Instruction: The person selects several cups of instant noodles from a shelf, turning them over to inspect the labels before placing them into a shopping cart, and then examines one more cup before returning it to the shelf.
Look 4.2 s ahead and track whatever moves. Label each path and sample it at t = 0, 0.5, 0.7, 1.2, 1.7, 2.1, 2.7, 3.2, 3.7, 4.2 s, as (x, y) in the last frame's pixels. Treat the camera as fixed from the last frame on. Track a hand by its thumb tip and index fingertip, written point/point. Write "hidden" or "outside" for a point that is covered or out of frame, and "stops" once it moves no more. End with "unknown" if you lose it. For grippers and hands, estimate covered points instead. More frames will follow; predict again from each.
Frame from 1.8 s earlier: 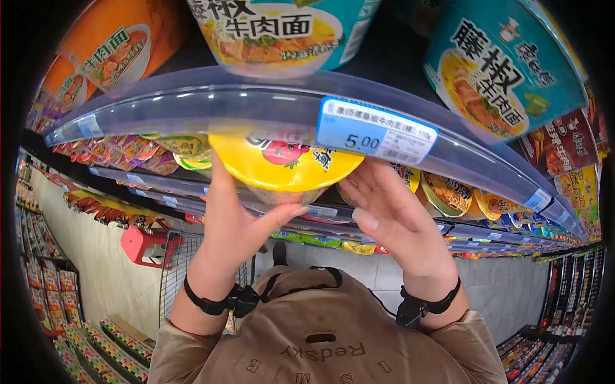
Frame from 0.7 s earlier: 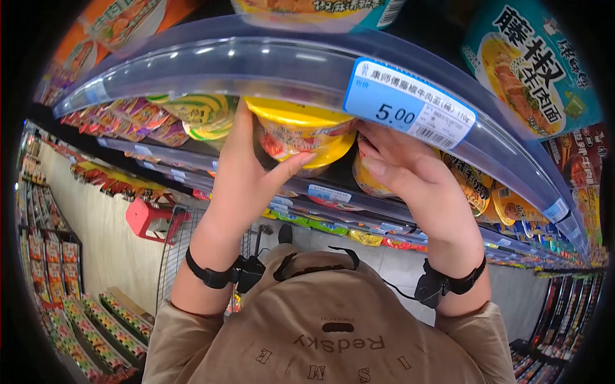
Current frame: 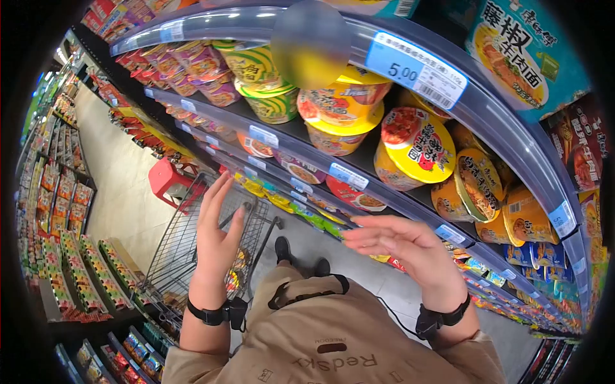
orange braised beef noodle cup: hidden (233, 258) (233, 258) (233, 258) (233, 258) (233, 258) (233, 258) (232, 258) (216, 256) (179, 286)
left hand: (239, 213)/(232, 180) (168, 259)/(162, 241) (154, 283)/(146, 268) (137, 326)/(130, 316) (144, 334)/(138, 325) (155, 320)/(151, 312) (208, 271)/(208, 267) (222, 263)/(222, 262) (201, 265)/(200, 259) (164, 302)/(157, 288)
right hand: (383, 243)/(358, 218) (315, 255)/(295, 244) (247, 280)/(233, 269) (163, 315)/(162, 307) (157, 315)/(160, 310) (169, 280)/(174, 280) (222, 248)/(229, 247) (230, 252)/(237, 250) (215, 247)/(224, 243) (179, 273)/(186, 271)

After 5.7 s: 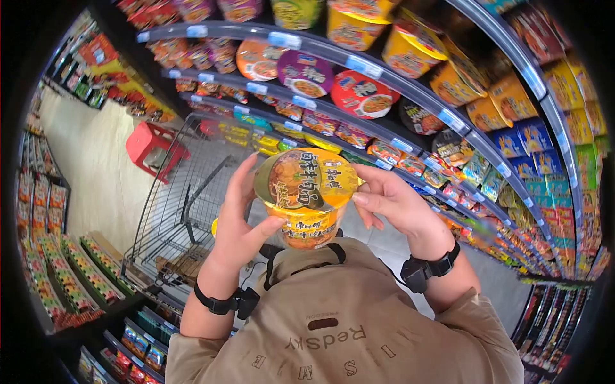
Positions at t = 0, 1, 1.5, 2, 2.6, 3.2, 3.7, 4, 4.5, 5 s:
orange braised beef noodle cup: (307, 192) (499, 139) (488, 76) (484, 73) (481, 75) (481, 68) stops
left hand: (287, 220)/(255, 156) (530, 153)/(473, 84) (493, 74)/(457, 49) (479, 66)/(471, 42) (473, 65)/(468, 44) (461, 61)/(458, 40) (418, 123)/(423, 94) (346, 146)/(342, 105) (164, 275)/(146, 254) (133, 326)/(126, 316)
right hand: (353, 193)/(334, 175) (519, 198)/(510, 155) (522, 151)/(518, 103) (512, 119)/(511, 88) (512, 112)/(507, 85) (525, 166)/(517, 136) (514, 205)/(500, 183) (483, 197)/(471, 178) (387, 206)/(381, 221) (182, 234)/(202, 253)

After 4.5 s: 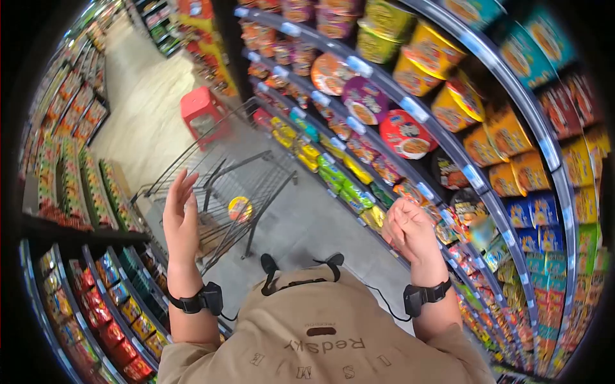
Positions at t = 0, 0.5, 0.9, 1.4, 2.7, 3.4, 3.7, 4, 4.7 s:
yellow tomato-egg noodle cup: (240, 208) (240, 208) (240, 208) (240, 208) (232, 205) (179, 192) (172, 207) (184, 215) (316, 200)
left hand: (191, 195)/(186, 171) (124, 238)/(123, 226) (140, 223)/(147, 230) (180, 182)/(181, 195) (220, 205)/(217, 203) (158, 202)/(153, 191) (157, 226)/(147, 202) (175, 244)/(166, 210) (292, 226)/(303, 198)
right hand: (399, 208)/(391, 220) (229, 167)/(236, 189) (218, 146)/(227, 165) (222, 129)/(224, 139) (232, 203)/(239, 199) (183, 185)/(190, 189) (176, 202)/(182, 206) (186, 209)/(190, 212) (339, 205)/(334, 204)

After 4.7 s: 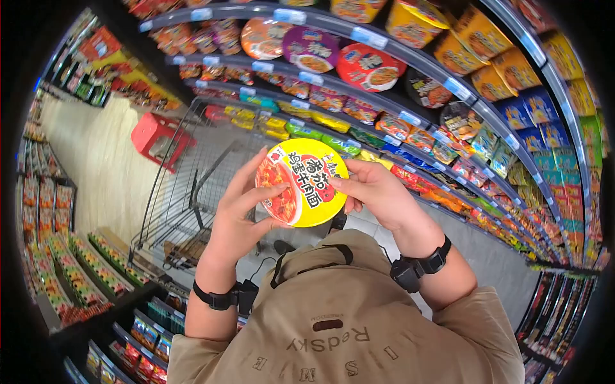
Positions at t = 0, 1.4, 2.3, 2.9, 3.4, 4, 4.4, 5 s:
yellow tomato-egg noodle cup: (302, 182) (466, 51) (436, 1) stops
left hand: (288, 224)/(286, 189) (469, 46)/(432, 20) (434, 23)/outside (435, 20)/outside (430, 20)/outside (359, 44)/(355, 13) (264, 173)/(248, 154) (239, 245)/(226, 237)
right hand: (331, 180)/(324, 180) (501, 93)/(482, 60) (495, 44)/(476, 13) (475, 44)/(464, 14) (471, 42)/(462, 16) (503, 97)/(485, 76) (491, 122)/(469, 120) (473, 160)/(453, 156)

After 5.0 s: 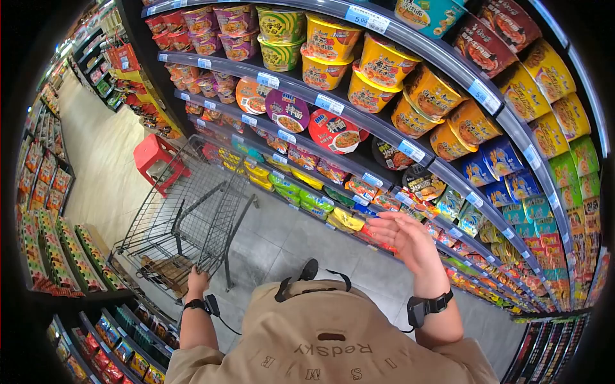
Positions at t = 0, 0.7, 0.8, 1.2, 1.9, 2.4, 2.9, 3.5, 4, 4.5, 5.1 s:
metal wire shopping cart: (187, 219) (177, 244) (179, 238) (201, 250) (273, 296) (289, 321) (305, 334) (305, 327) (213, 226) stops
left hand: (205, 274)/(195, 265) (214, 281)/(202, 265) (215, 279)/(207, 262) (219, 279)/(209, 264) (264, 306)/(249, 292) (271, 324)/(260, 311) (283, 332)/(272, 319) (271, 325)/(267, 315) (298, 283)/(292, 271) (394, 203)/(400, 182) (454, 141)/(460, 112)
right hand: (400, 219)/(381, 215) (360, 316)/(346, 309) (364, 315)/(349, 308) (407, 322)/(394, 315) (456, 311)/(446, 306) (449, 310)/(439, 308) (463, 315)/(453, 313) (479, 320)/(470, 316) (486, 309)/(478, 303) (501, 270)/(491, 260) (502, 176)/(497, 149)

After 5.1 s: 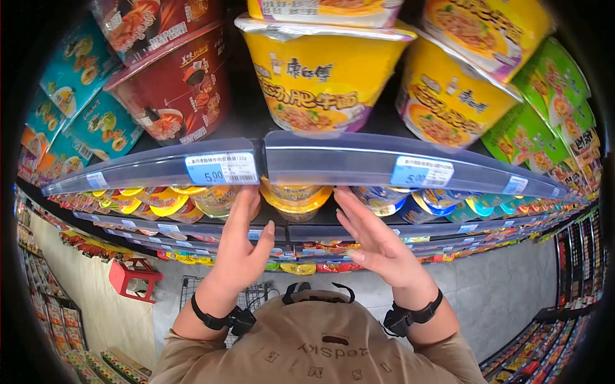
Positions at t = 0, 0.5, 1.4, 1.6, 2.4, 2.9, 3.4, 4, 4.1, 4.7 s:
orange braised beef noodle cup: (296, 196) (295, 195) (311, 294) (298, 326) outside outside (247, 362) (254, 359) stops
left hand: (263, 227)/(250, 181) (270, 224)/(253, 177) (297, 340)/(272, 315) (291, 363)/(268, 344) outside outside (248, 370)/(252, 368) (258, 364)/(261, 366) (258, 364)/(262, 366) (246, 376)/(247, 374)
right hand: (351, 256)/(339, 198) (346, 241)/(323, 199) (391, 300)/(359, 250) (372, 319)/(331, 282) outside outside/(219, 383) (241, 357)/(243, 352) (251, 356)/(252, 353) (251, 355)/(251, 351) (235, 347)/(238, 342)

